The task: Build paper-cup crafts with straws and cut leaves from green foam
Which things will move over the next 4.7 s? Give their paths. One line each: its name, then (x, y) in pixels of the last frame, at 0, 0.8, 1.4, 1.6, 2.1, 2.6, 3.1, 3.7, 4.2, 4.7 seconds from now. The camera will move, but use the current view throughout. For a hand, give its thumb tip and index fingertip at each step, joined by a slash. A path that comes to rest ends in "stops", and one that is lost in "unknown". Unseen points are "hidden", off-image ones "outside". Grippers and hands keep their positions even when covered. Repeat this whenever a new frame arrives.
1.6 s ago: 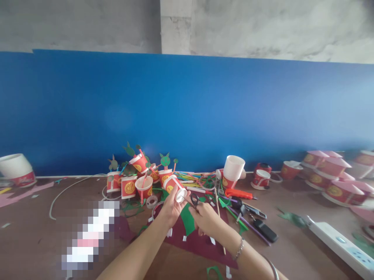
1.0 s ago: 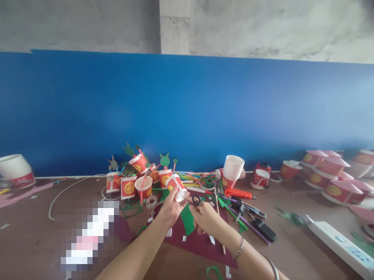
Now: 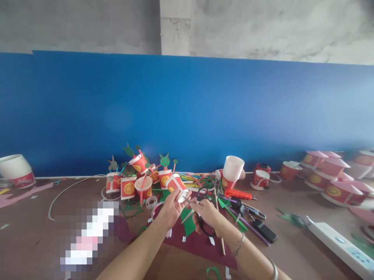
black-handled scissors: (199, 208) (198, 209) (199, 209) (195, 200) (197, 216) (197, 203) (192, 206) (197, 216) (195, 211) (194, 204)
right hand: (191, 204)/(188, 212) (190, 204)/(190, 215) (190, 201)/(187, 209) (191, 205)/(195, 218) (190, 206)/(187, 210) (191, 203)/(192, 218) (196, 208)/(193, 212) (189, 205)/(185, 209) (187, 206)/(183, 214) (190, 207)/(188, 217)

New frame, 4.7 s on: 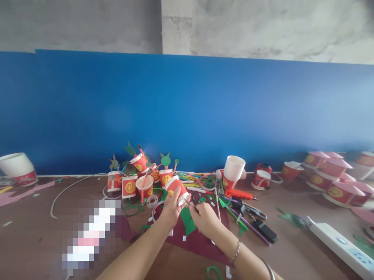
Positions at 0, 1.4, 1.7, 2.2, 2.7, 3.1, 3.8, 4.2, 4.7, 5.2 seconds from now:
red paper cup: (178, 191) (177, 191) (176, 189) (174, 188) (175, 190) (177, 188) (185, 201) stops
black-handled scissors: (195, 204) (196, 207) (197, 215) (197, 211) (195, 204) (195, 220) stops
bunch of yellow and white straws: hidden hidden hidden hidden hidden hidden hidden hidden (186, 188) (193, 182)
left hand: (181, 186)/(180, 191) (180, 186)/(179, 189) (179, 185)/(181, 190) (174, 184)/(177, 186) (177, 185)/(178, 187) (186, 192)/(177, 183) (188, 207)/(182, 190) (186, 194)/(183, 190) (183, 183)/(180, 183) (184, 181)/(183, 180)
right hand: (191, 207)/(189, 217) (189, 207)/(186, 218) (189, 206)/(185, 208) (189, 204)/(183, 209) (192, 206)/(194, 218) (203, 220)/(195, 213) (197, 185)/(192, 186) (194, 188)/(191, 187) (194, 190)/(190, 190) (194, 183)/(195, 188)

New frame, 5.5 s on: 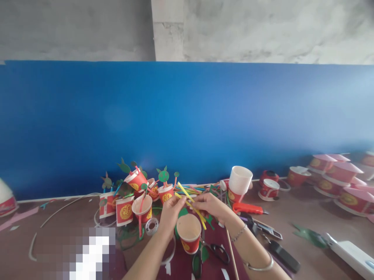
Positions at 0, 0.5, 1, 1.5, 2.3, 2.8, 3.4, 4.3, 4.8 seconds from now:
red paper cup: (190, 234) (190, 234) (190, 234) (190, 234) (190, 234) (190, 234) (190, 234) (190, 234) (189, 214)
bunch of yellow and white straws: (192, 203) (193, 205) (194, 198) (167, 190) (172, 192) (182, 201) (185, 205) (175, 197) (169, 193)
left hand: (188, 197)/(188, 203) (186, 197)/(185, 195) (190, 210)/(202, 203) (171, 192)/(175, 187) (172, 187)/(173, 185) (174, 187)/(175, 186) (183, 191)/(184, 195) (171, 186)/(173, 186) (162, 184)/(163, 182)
right hand: (190, 203)/(193, 211) (190, 202)/(193, 211) (191, 198)/(194, 203) (207, 193)/(203, 199) (204, 203)/(202, 205) (208, 207)/(202, 206) (187, 209)/(183, 202) (194, 210)/(191, 204) (200, 209)/(193, 207)

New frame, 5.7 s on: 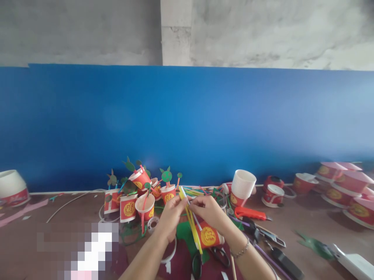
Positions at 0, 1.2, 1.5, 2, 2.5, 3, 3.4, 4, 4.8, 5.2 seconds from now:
black-handled scissors: (207, 253) (207, 253) (207, 253) (207, 253) (207, 253) (204, 256) (214, 252) (212, 196) (196, 195) (198, 195)
bunch of yellow and white straws: (191, 219) (190, 212) (186, 217) (191, 229) (184, 223) (179, 219) (182, 223) (183, 225) (187, 239) (186, 236)
left hand: (190, 197)/(192, 197) (190, 196)/(194, 197) (189, 195)/(191, 200) (199, 203)/(201, 208) (192, 200)/(194, 203) (187, 199)/(190, 200) (187, 202)/(191, 201) (193, 205)/(195, 207) (200, 211)/(204, 216) (199, 210)/(202, 215)
right hand: (189, 205)/(192, 214) (188, 210)/(191, 219) (195, 199)/(194, 203) (194, 198)/(193, 195) (198, 197)/(197, 201) (210, 273)/(206, 248) (225, 262)/(214, 252) (211, 206)/(208, 196) (194, 203)/(195, 192) (192, 200)/(195, 190)

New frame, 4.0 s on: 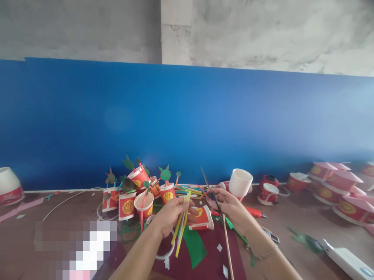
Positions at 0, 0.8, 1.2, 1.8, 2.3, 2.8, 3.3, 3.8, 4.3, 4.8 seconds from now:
black-handled scissors: (211, 194) (195, 193) (197, 193) (199, 190) (197, 190) (199, 191) (199, 191) (202, 208) (200, 209) (199, 208)
bunch of yellow and white straws: (182, 222) (186, 235) (185, 233) (185, 233) (187, 234) (186, 234) (185, 232) (177, 216) (175, 219) (173, 220)
left hand: (192, 202)/(194, 205) (199, 209)/(203, 214) (198, 208)/(201, 213) (198, 208)/(201, 214) (197, 208)/(202, 213) (196, 208)/(202, 212) (198, 208)/(200, 213) (192, 200)/(191, 208) stops
right hand: (210, 204)/(206, 194) (193, 201)/(194, 190) (191, 198)/(194, 188) (193, 197)/(196, 188) (193, 199)/(195, 188) (192, 196)/(196, 187) (192, 197)/(196, 186) (198, 215)/(199, 213) (197, 218)/(196, 220) (198, 218)/(196, 219)

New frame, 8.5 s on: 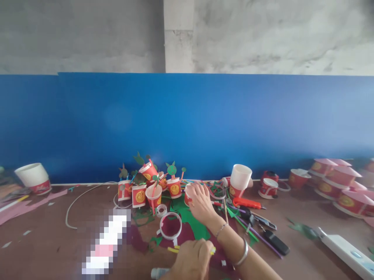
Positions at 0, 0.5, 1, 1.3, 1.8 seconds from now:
bunch of yellow and white straws: (190, 250) (178, 243) (178, 231) (188, 242) (186, 239)
small white tape roll: (161, 210) (162, 210) (197, 216) (201, 214) (196, 212)
left hand: (205, 253)/(212, 249) (209, 266)/(211, 275) (190, 204)/(190, 212) (198, 214)/(197, 214) (194, 209)/(189, 214)
right hand: (192, 201)/(186, 189) (160, 216)/(160, 213) (198, 211)/(195, 216) (203, 207)/(200, 218) (201, 213)/(197, 213)

